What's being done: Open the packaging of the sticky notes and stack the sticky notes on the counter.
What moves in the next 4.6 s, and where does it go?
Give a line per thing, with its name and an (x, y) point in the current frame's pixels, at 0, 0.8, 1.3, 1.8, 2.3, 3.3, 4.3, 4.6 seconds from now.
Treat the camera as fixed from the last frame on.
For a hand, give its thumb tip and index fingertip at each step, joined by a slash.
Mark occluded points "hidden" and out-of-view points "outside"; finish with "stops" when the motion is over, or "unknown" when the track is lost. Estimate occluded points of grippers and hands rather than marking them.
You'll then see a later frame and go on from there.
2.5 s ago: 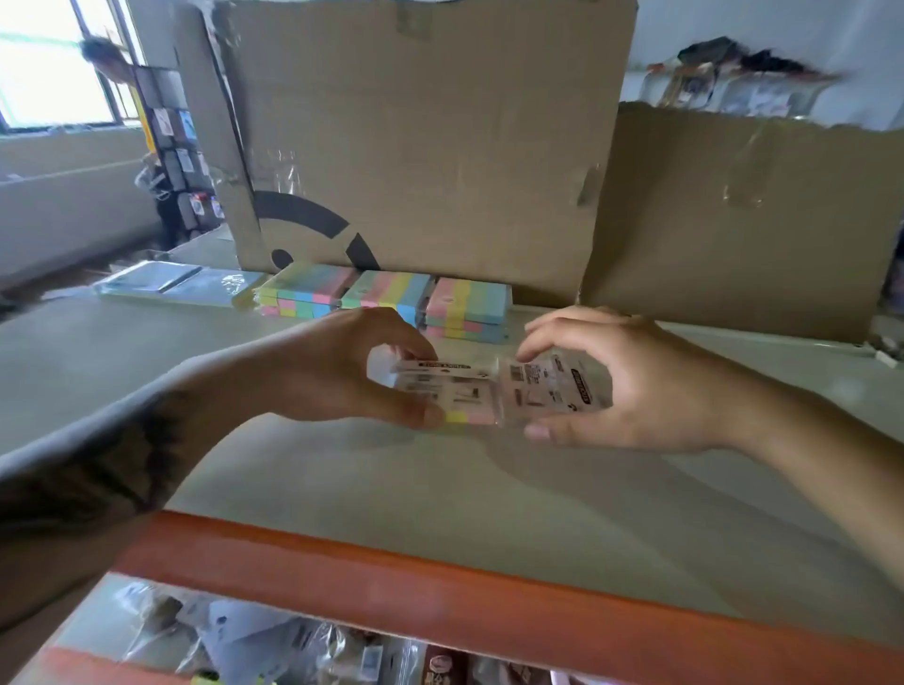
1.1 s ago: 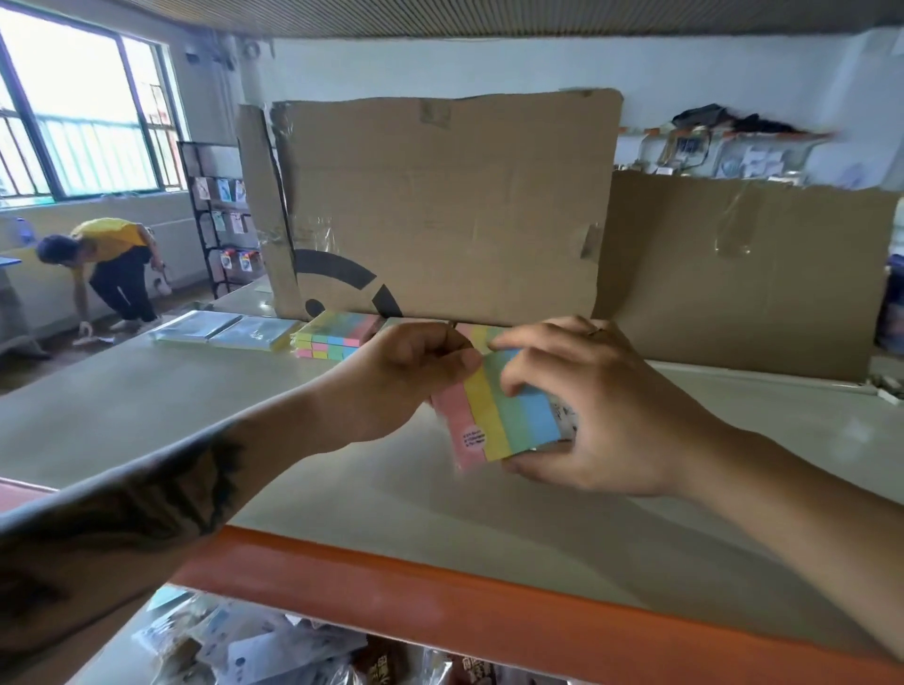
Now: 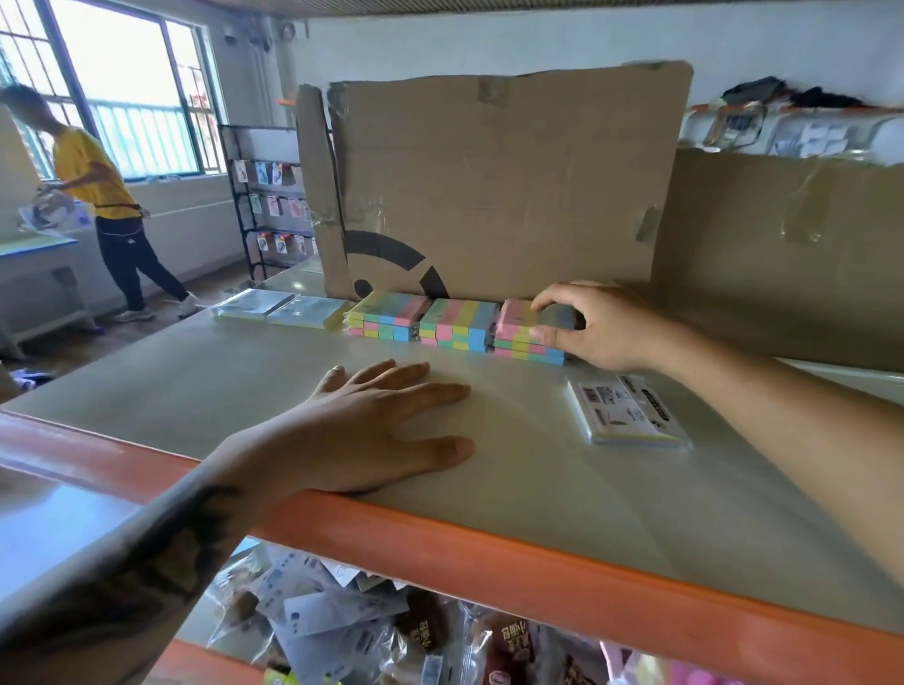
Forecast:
light blue sticky note pack: (624, 410) (620, 413) (594, 371) (573, 379) (383, 399) (248, 295) stops
left hand: (467, 440)/(471, 377) (593, 450)/(604, 393) (563, 372)/(561, 375) (551, 432)/(538, 315) (366, 452)/(385, 350) (235, 311)/(252, 281) (248, 299)/(277, 266) (428, 432)/(442, 366)
right hand: (527, 331)/(531, 310) (636, 456)/(624, 402) (605, 383)/(587, 376) (612, 377)/(578, 354) (403, 355)/(402, 336) (214, 426)/(254, 366) (288, 422)/(344, 366) (559, 501)/(583, 419)

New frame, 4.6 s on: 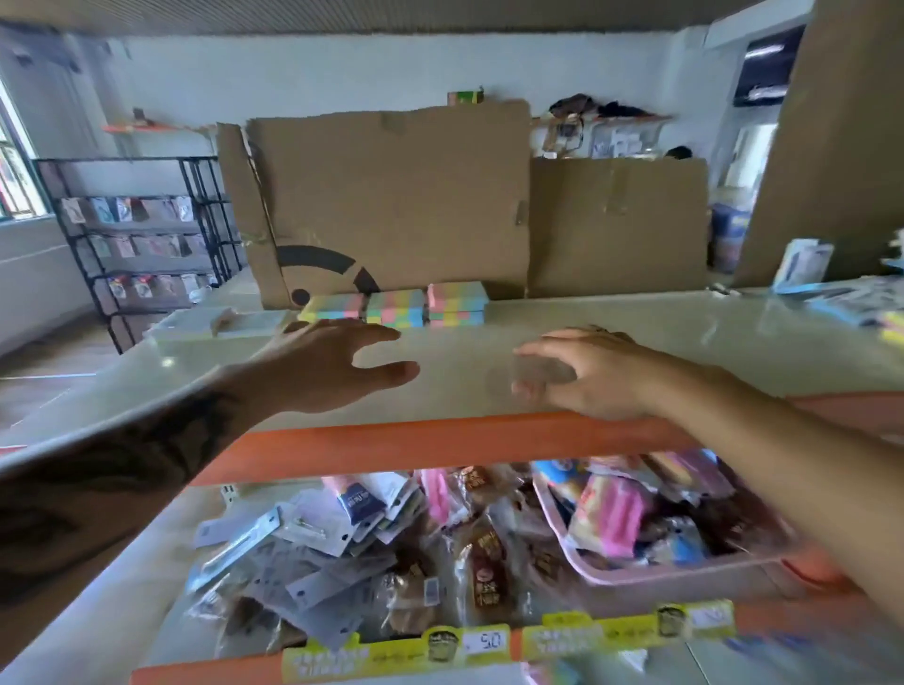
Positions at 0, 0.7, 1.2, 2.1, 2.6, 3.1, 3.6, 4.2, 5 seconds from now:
yellow-green-pink-blue striped sticky note pack: hidden (899, 299) (899, 299) (873, 311) (758, 336) (494, 342) (420, 338) (443, 310) (455, 284)
green-pink-blue-yellow striped sticky note pack: hidden outside outside outside outside (594, 323) (487, 341) (503, 336) (503, 336)
left hand: (418, 363)/(403, 332) outside/(832, 345) (878, 314)/(867, 292) (864, 340)/(852, 283) (736, 369)/(727, 305) (481, 372)/(471, 322) (412, 359)/(429, 328) (437, 298)/(431, 306) (450, 294)/(436, 270)
right hand: (511, 382)/(511, 346) outside outside outside (883, 376)/(823, 322) (567, 358)/(548, 318) (488, 377)/(476, 341) (454, 315)/(456, 307) (464, 283)/(490, 284)

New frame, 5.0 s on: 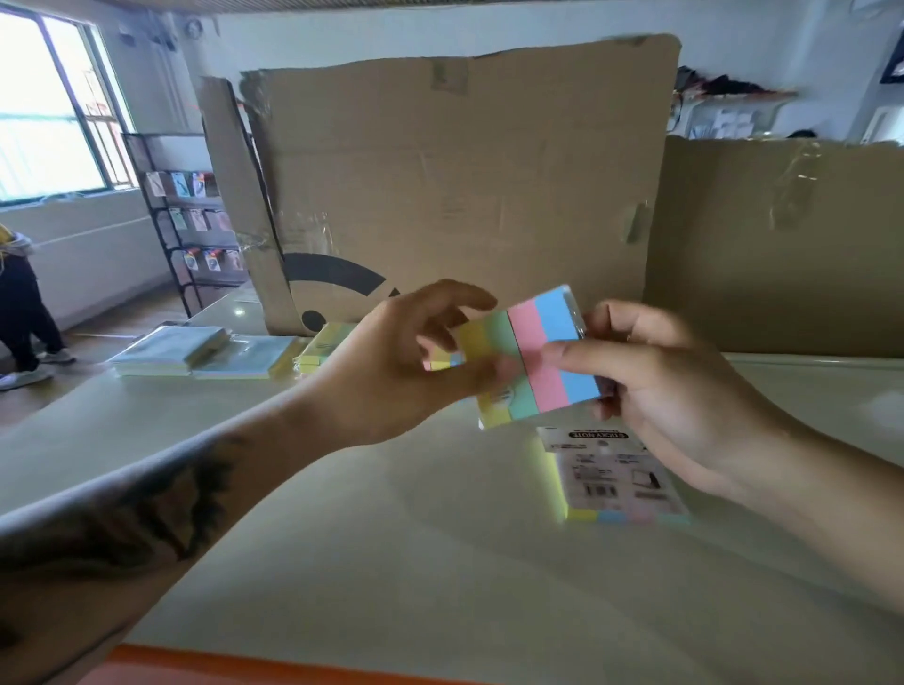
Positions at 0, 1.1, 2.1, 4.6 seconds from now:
yellow-green-pink-blue striped sticky note pack: (525, 357) (435, 337) stops
green-pink-blue-yellow striped sticky note pack: (610, 477) (610, 477) (592, 444) (349, 336)
left hand: (516, 371)/(495, 320) (418, 360)/(434, 306) (495, 385)/(510, 344) (342, 371)/(363, 300)
right hand: (543, 360)/(590, 364) (555, 568)/(502, 436) (577, 448)/(546, 405) (463, 554)/(434, 434)

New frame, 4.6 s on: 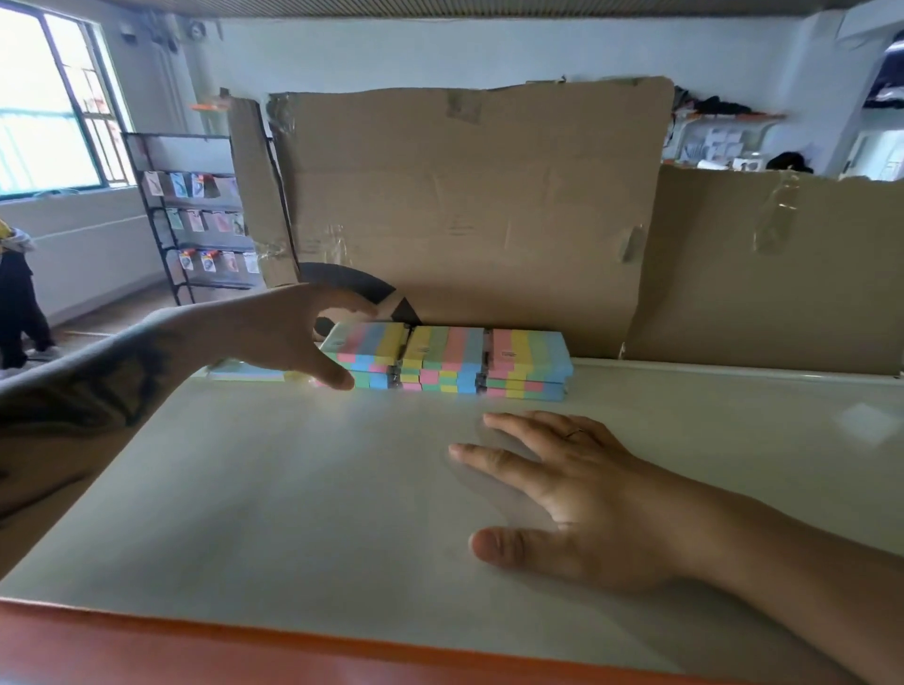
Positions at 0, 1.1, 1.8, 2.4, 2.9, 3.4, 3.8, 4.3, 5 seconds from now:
pink-yellow-green-blue striped sticky note pack: hidden outside outside outside (592, 505) (516, 455) (536, 418) (561, 432) (533, 387)
light blue sticky note pack: hidden hidden outside outside (697, 477) (639, 484) stops
left hand: (356, 376)/(376, 309) outside outside outside (583, 537)/(552, 450) (529, 495)/(522, 405) (567, 488)/(525, 376) (535, 495)/(523, 381) (496, 419)/(487, 413)
right hand: (477, 543)/(447, 436) outside outside outside (701, 529)/(672, 461) (525, 470)/(553, 434) (545, 392)/(547, 372) (563, 504)/(554, 403) (505, 457)/(539, 382)

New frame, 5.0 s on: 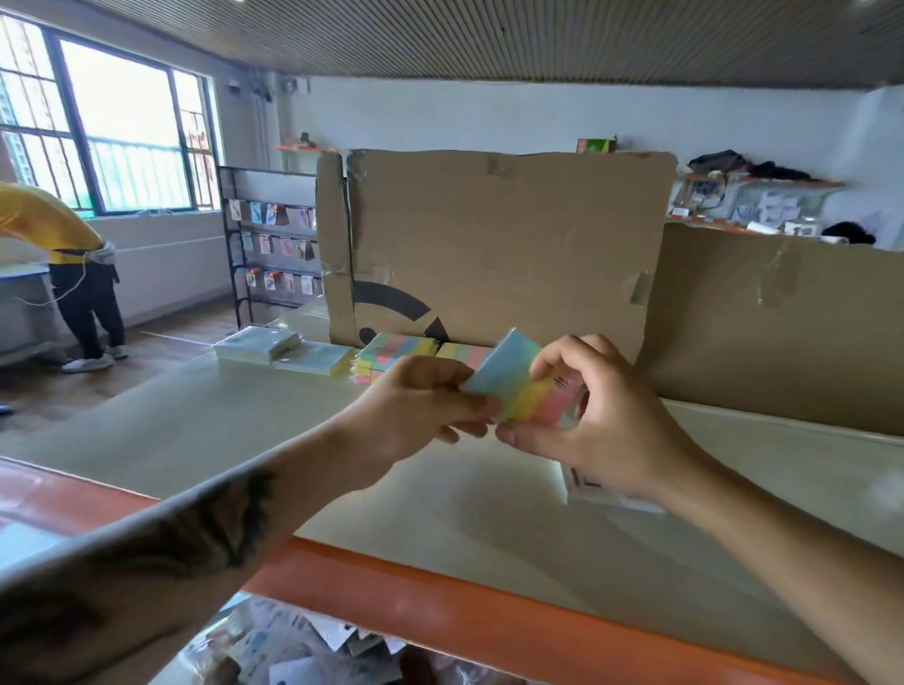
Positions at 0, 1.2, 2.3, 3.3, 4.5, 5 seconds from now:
pink-yellow-green-blue striped sticky note pack: (525, 384) (538, 351) (538, 363) stops
light blue sticky note pack: (607, 489) (607, 489) (597, 477) (531, 460) (309, 348) (312, 352)
left hand: (494, 408)/(490, 408) (463, 494)/(461, 426) (572, 504)/(585, 451) (512, 509)/(522, 393) (284, 365)/(312, 343) (371, 345)/(386, 319)
right hand: (498, 439)/(534, 385) (518, 386)/(527, 346) (621, 501)/(610, 460) (547, 429)/(550, 413) (342, 449)/(364, 409) (434, 373)/(440, 348)

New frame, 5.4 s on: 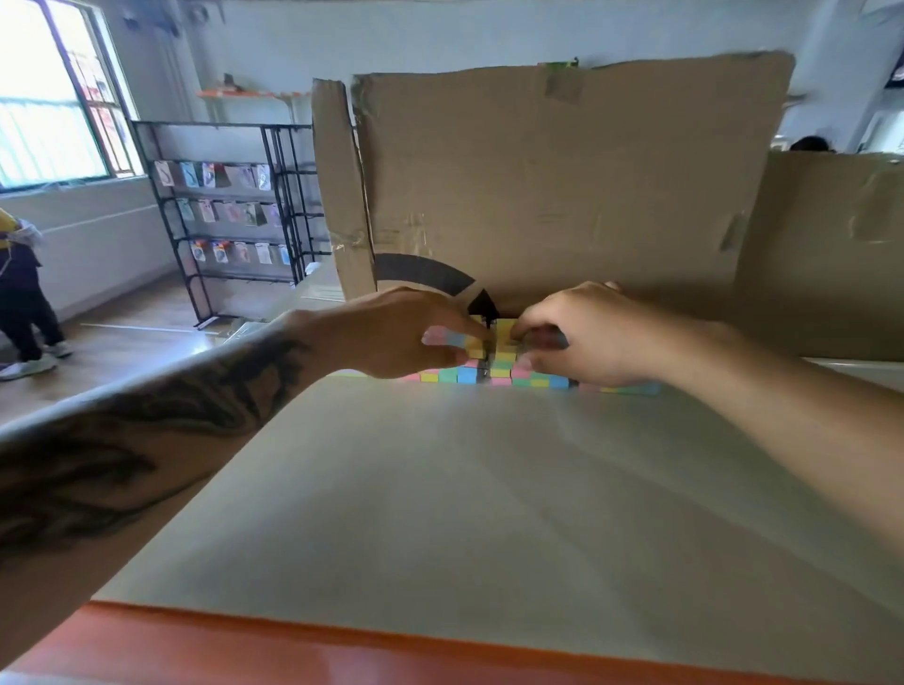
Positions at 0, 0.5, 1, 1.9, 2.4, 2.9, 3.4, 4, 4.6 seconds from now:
pink-yellow-green-blue striped sticky note pack: (614, 331) (610, 329) (606, 333) (601, 333) (597, 333) (536, 318) stops
left hand: (469, 352)/(488, 332) (512, 350)/(521, 315) (597, 345)/(608, 327) (597, 353)/(599, 330) (604, 355)/(604, 330) outside outside outside outside
right hand: (516, 353)/(509, 337) (584, 339)/(574, 307) (633, 357)/(618, 332) (634, 363)/(632, 334) (636, 367)/(629, 340) outside outside outside outside

